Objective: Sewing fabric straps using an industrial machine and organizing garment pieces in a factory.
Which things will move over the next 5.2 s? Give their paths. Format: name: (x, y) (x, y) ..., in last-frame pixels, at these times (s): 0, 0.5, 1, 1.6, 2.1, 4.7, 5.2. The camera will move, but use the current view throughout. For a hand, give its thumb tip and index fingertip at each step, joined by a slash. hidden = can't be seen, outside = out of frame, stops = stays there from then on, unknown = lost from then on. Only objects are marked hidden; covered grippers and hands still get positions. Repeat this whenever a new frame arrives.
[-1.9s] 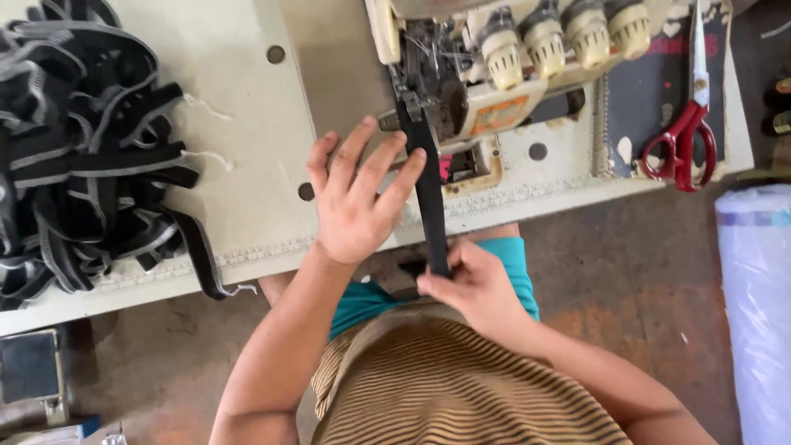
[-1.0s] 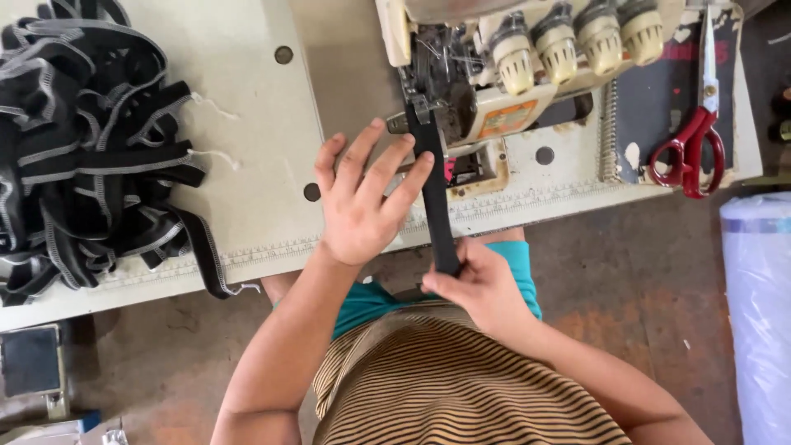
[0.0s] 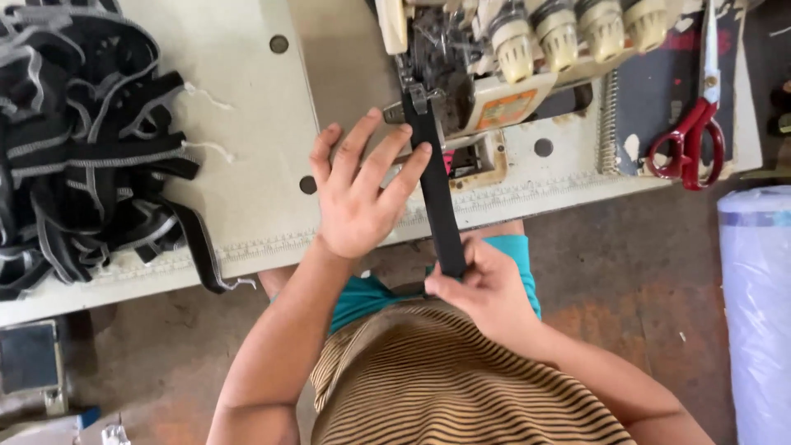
black fabric strap: (438, 195) (442, 193) (438, 191) (438, 176) (439, 181) hidden (274, 13)
left hand: (411, 148)/(427, 149) (412, 142)/(427, 147) (408, 147)/(425, 149) (440, 226)/(454, 212) (456, 251)/(470, 247) unknown
right hand: (431, 281)/(452, 281) (439, 298)/(457, 297) (431, 284)/(455, 285) (440, 287)/(456, 276) (472, 283)/(508, 253) (542, 128)/(547, 110) (679, 149)/(723, 124)

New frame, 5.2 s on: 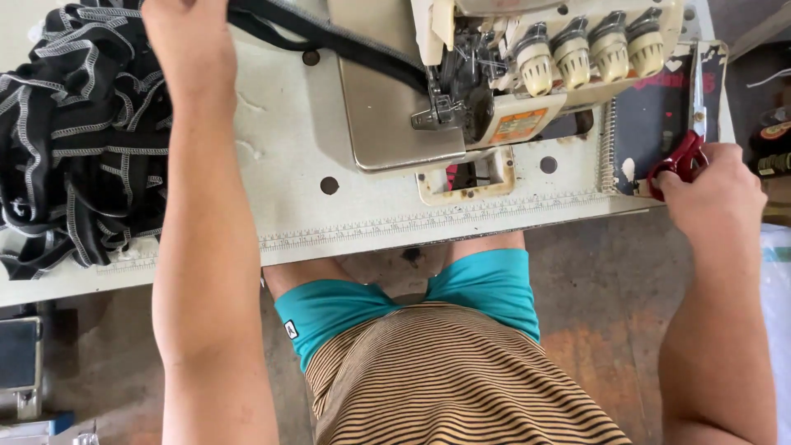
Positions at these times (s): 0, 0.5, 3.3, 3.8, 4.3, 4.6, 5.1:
black fabric strap: (315, 35) (220, 119) hidden (149, 17) (109, 2) (109, 2) hidden
red-handled scissors: (691, 142) (668, 241) hidden hidden (661, 137) (652, 138) hidden
pile of black straps with white stitching: (87, 142) (87, 142) (87, 142) outside (72, 119) (91, 112) (73, 113)
left hand: outside/(182, 14) (102, 115)/(86, 117) (132, 27)/outside (70, 17)/(79, 8) (204, 168)/(148, 141) (167, 170)/(165, 171) (90, 348)/(57, 336)
right hand: (668, 178)/(707, 158) (669, 267)/(659, 291) unknown

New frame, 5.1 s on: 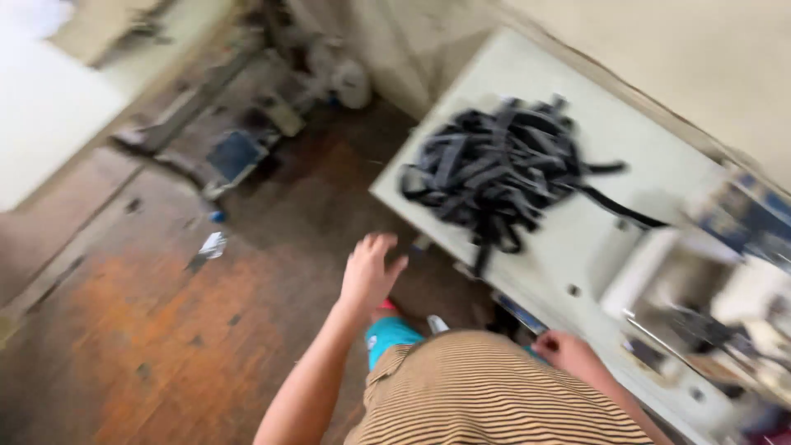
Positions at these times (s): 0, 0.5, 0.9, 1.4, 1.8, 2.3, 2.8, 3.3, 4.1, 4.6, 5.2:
left hand: (404, 265)/(394, 245) (233, 381)/(229, 378) (118, 358)/(125, 362) outside outside outside outside outside outside outside outside
right hand: (543, 344)/(550, 333) (377, 226)/(390, 217) (260, 193)/(273, 187) outside outside outside outside outside outside outside outside

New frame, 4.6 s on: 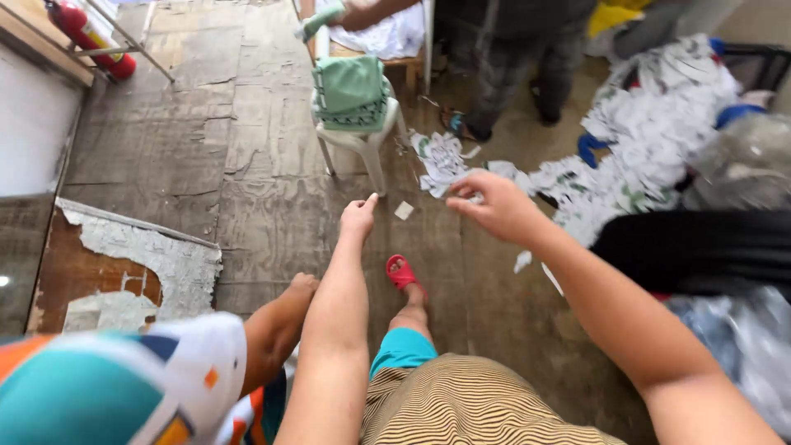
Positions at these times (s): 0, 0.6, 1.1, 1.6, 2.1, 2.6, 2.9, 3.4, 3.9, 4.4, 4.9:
stack of folded green patterned fabric: (351, 93) (361, 103) (360, 115) (351, 108) (352, 329) outside outside outside hidden hidden hidden
left hand: (379, 198)/(368, 206) (334, 110)/(348, 133) (322, 80)/(343, 104) (301, 75)/(327, 100) (323, 438)/(334, 395) outside outside unknown
right hand: (449, 205)/(450, 191) (347, 52)/(356, 50) (351, 77)/(356, 82) (341, 61)/(340, 65) (341, 332)/(318, 318) outside outside unknown

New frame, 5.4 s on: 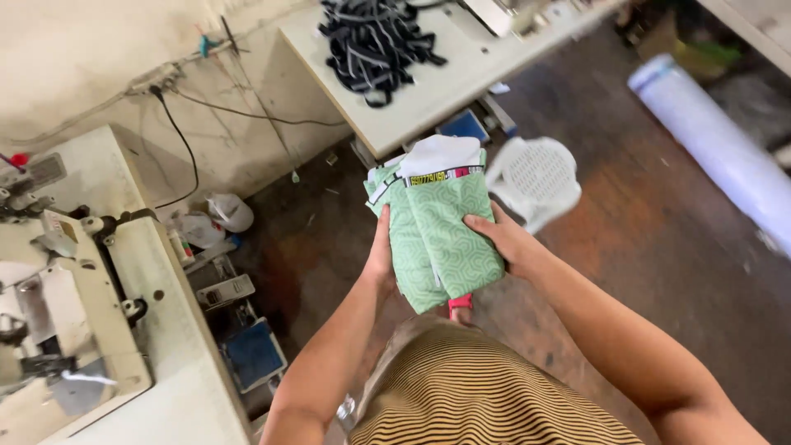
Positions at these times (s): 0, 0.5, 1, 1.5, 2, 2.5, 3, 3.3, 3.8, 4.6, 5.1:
pile of black straps with white stitching: (374, 43) (374, 43) (374, 43) (395, 20) (399, 13) stops
stack of folded green patterned fabric: (438, 225) (399, 128) (387, 91) (371, 59) (367, 55) (360, 45) (365, 38) (361, 44) stops
left hand: (383, 179)/(414, 201) (362, 90)/(390, 113) (350, 55)/(372, 75) (346, 12)/(339, 54) (349, 21)/(331, 44) (375, 27)/(350, 20) (381, 15)/(351, 8) (383, 80)/(354, 87) (484, 318)/(465, 314) (435, 286)/(432, 296) (445, 295)/(456, 301)
right hand: (461, 215)/(468, 199) (404, 95)/(411, 95) (387, 49)/(396, 57) (374, 18)/(385, 27) (366, 14)/(383, 24) (373, 31)/(361, 12) (373, 28)/outside (374, 39)/(360, 9) (367, 44)/(354, 15) (371, 51)/(360, 17) (358, 47)/(351, 12)

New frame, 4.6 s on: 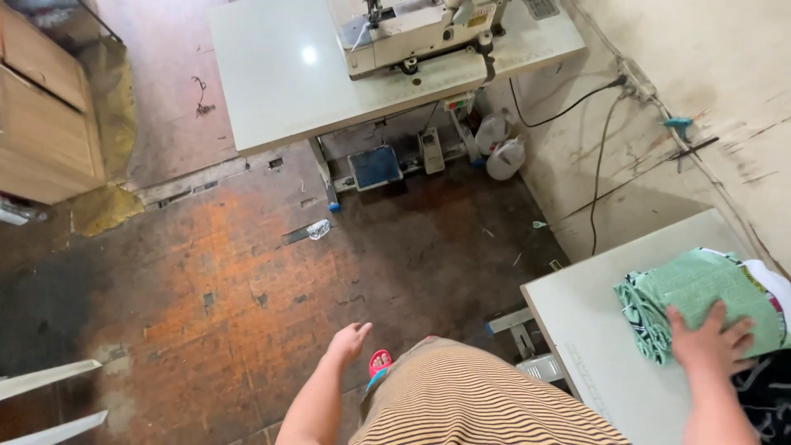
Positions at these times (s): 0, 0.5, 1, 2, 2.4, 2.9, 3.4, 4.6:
left hand: (373, 328)/(367, 326) (363, 338)/(357, 350) (291, 336)/(289, 351) (138, 199)/(149, 202) (85, 132)/(87, 159) outside outside outside
right hand: (667, 308)/(727, 305) (674, 293)/(737, 296) (573, 257)/(623, 259) (212, 109)/(227, 112) (192, 31)/(209, 33) outside outside outside

